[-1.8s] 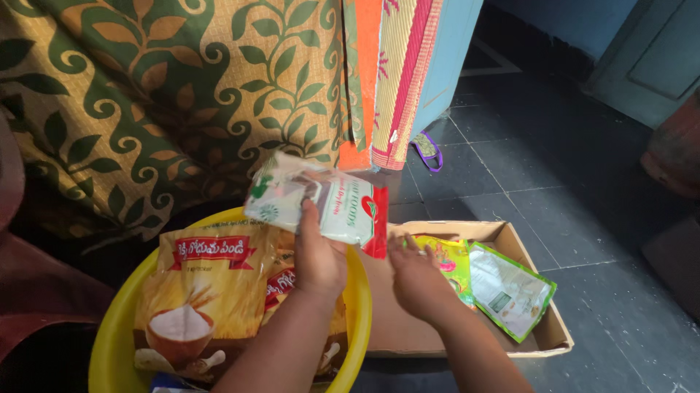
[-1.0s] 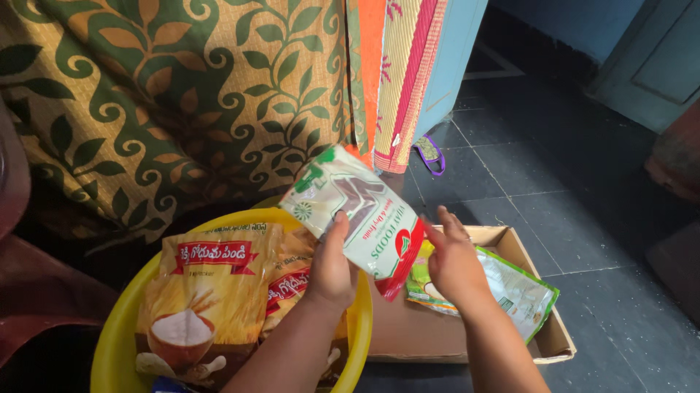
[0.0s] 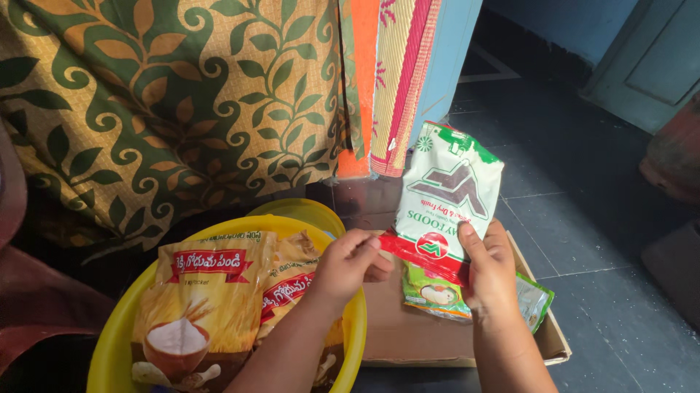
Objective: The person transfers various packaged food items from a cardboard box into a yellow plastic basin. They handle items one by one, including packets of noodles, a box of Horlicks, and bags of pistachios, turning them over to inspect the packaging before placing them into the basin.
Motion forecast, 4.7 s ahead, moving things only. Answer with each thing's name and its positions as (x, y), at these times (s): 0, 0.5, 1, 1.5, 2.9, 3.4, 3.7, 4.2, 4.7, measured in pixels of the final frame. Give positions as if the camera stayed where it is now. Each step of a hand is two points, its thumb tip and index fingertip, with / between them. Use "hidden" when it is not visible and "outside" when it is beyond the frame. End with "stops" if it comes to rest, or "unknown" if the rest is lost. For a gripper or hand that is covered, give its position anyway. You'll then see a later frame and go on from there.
white dry fruits packet with red and green trim: (446, 203) (432, 205) (434, 205) (473, 210) (352, 224) (303, 294) (318, 275) (319, 320) (317, 308)
left hand: (381, 248)/(380, 242) (379, 243)/(376, 233) (382, 238)/(376, 225) (442, 314)/(415, 308) (329, 235)/(291, 187) (296, 306)/(280, 248) (321, 327)/(324, 273) (307, 280)/(289, 270) (360, 272)/(356, 232)
right hand: (466, 226)/(466, 213) (448, 230)/(448, 214) (443, 232)/(445, 214) (477, 225)/(476, 212) (369, 248)/(362, 228) (322, 297)/(325, 252) (339, 314)/(325, 261) (320, 354)/(316, 276) (397, 290)/(405, 274)

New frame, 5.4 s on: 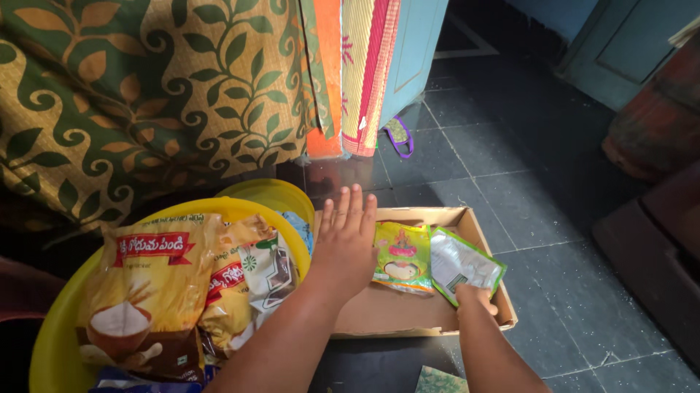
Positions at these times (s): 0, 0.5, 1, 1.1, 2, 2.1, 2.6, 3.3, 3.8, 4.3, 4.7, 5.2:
green Tulsi pistachio pouch: (464, 269) (457, 231) (371, 219) (350, 252) (348, 266) (348, 263) (341, 249) (348, 240) (354, 243) (349, 221) (366, 207) (362, 199)
left hand: (375, 248)/(368, 197) (377, 261)/(365, 208) (365, 227)/(361, 219) (358, 225)/(353, 223) (352, 222)/(345, 221) (352, 221)/(345, 220) (343, 216)/(339, 216) (336, 212)/(331, 210) (326, 206)/(321, 207) (317, 201)/(324, 200) (331, 201)/(354, 196) (347, 212)/(361, 218)
right hand: (459, 288)/(488, 293) (448, 231)/(452, 228) (377, 225)/(367, 211) (371, 223)/(363, 219) (364, 231)/(365, 222) (364, 230)/(366, 223) (365, 232)/(368, 226) (384, 226)/(390, 219) (406, 205)/(404, 199) (389, 224)/(399, 204) (415, 220)/(409, 219) (412, 208)/(413, 211)

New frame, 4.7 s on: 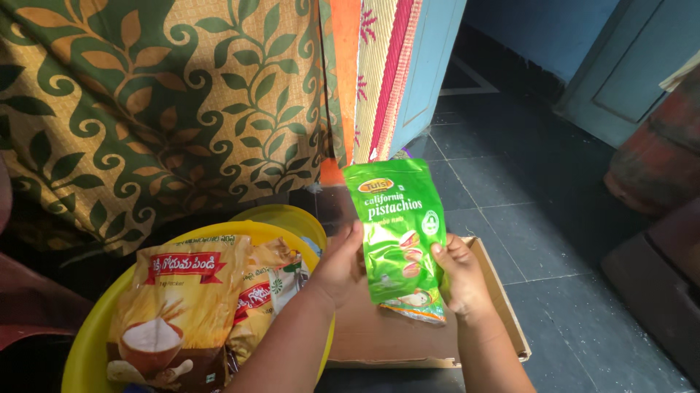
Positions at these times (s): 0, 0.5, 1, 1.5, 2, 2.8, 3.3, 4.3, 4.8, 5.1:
green Tulsi pistachio pouch: (398, 229) (393, 222) (411, 201) (391, 223) (376, 213) (390, 222) (407, 196) (400, 203) (410, 205) (414, 199)
left hand: (359, 223)/(379, 220) (371, 235)/(383, 241) (394, 262)/(393, 248) (379, 237)/(401, 239) (352, 225)/(390, 219) (358, 222)/(402, 222) (392, 252)/(368, 214) (355, 222)/(372, 207) (360, 218)/(380, 213) (356, 216)/(377, 210)
right hand: (435, 245)/(429, 244) (432, 234)/(433, 237) (449, 222)/(452, 226) (434, 228)/(430, 227) (375, 277)/(386, 222) (433, 241)/(430, 226) (442, 242)/(438, 228) (450, 234)/(444, 231) (460, 235)/(450, 230) (463, 241)/(455, 234)

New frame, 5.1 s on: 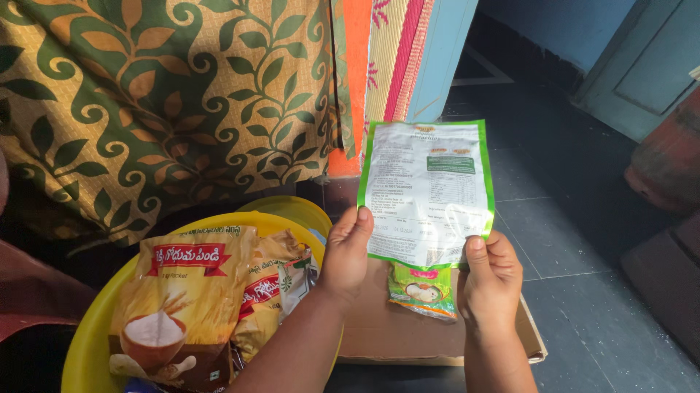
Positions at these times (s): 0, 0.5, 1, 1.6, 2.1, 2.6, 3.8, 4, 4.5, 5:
green Tulsi pistachio pouch: (425, 194) (431, 186) (402, 214) (408, 231) (411, 240) (417, 248) (415, 268) (422, 260) (427, 255) (423, 250)
left hand: (364, 212)/(386, 205) (361, 205)/(377, 202) (368, 212)/(393, 207) (376, 216)/(410, 219) (384, 221)/(424, 224) (376, 216)/(408, 216) (379, 219)/(421, 226) (376, 216)/(419, 221) (367, 212)/(402, 211) (362, 208)/(390, 203)
right hand: (477, 240)/(468, 232) (490, 241)/(478, 236) (460, 245)/(479, 227) (453, 245)/(479, 224) (432, 249)/(451, 210) (458, 253)/(452, 245) (445, 246)/(465, 222) (481, 244)/(458, 236) (488, 252)/(474, 248) (476, 246)/(461, 244)

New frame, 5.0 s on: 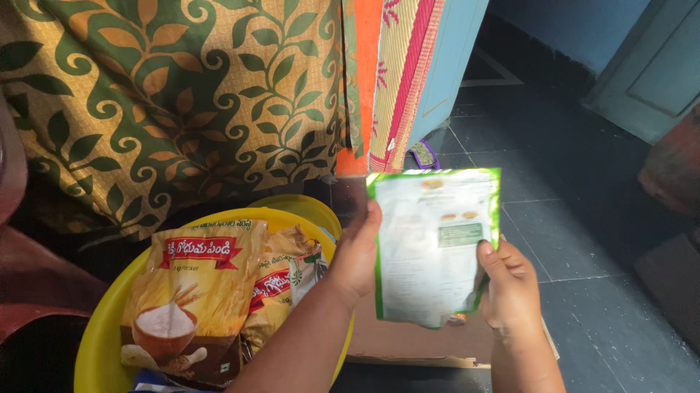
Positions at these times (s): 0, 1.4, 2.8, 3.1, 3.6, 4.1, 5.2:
green Tulsi pistachio pouch: (433, 247) (441, 221) (447, 205) (440, 200) (431, 196) (402, 183) (434, 212)
left hand: (373, 204)/(401, 200) (395, 207)/(413, 208) (389, 204)/(423, 203) (392, 204)/(428, 206) (380, 201)/(416, 198) (430, 244)/(428, 210) (375, 196)/(406, 186)
right hand: (487, 243)/(471, 241) (493, 237)/(480, 231) (505, 237)/(499, 229) (478, 241)/(505, 208) (481, 231)/(487, 212) (430, 265)/(425, 261) (484, 236)/(477, 230)

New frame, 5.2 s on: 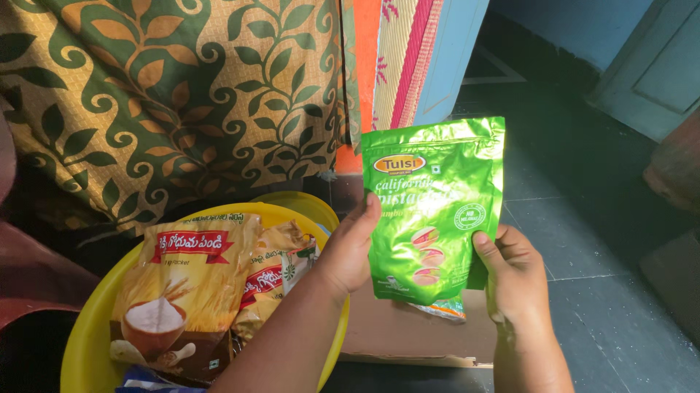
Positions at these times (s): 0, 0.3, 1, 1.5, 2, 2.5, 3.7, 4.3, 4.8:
green Tulsi pistachio pouch: (431, 211) (430, 211) (426, 213) (434, 206) (470, 194) (444, 169) (429, 176) (435, 173) (440, 174)
left hand: (371, 194)/(403, 184) (371, 195)/(404, 187) (367, 194)/(406, 190) (366, 192)/(406, 186) (394, 218)/(406, 220) (377, 205)/(392, 205) (360, 196)/(376, 194) (368, 196)/(384, 196) (368, 196)/(386, 196)
right hand: (482, 235)/(475, 229) (476, 231)/(479, 222) (482, 237)/(477, 224) (489, 236)/(471, 234) (514, 230)/(498, 225) (495, 235)/(476, 247) (443, 278)/(437, 286) (457, 288)/(442, 280) (458, 282)/(453, 277)

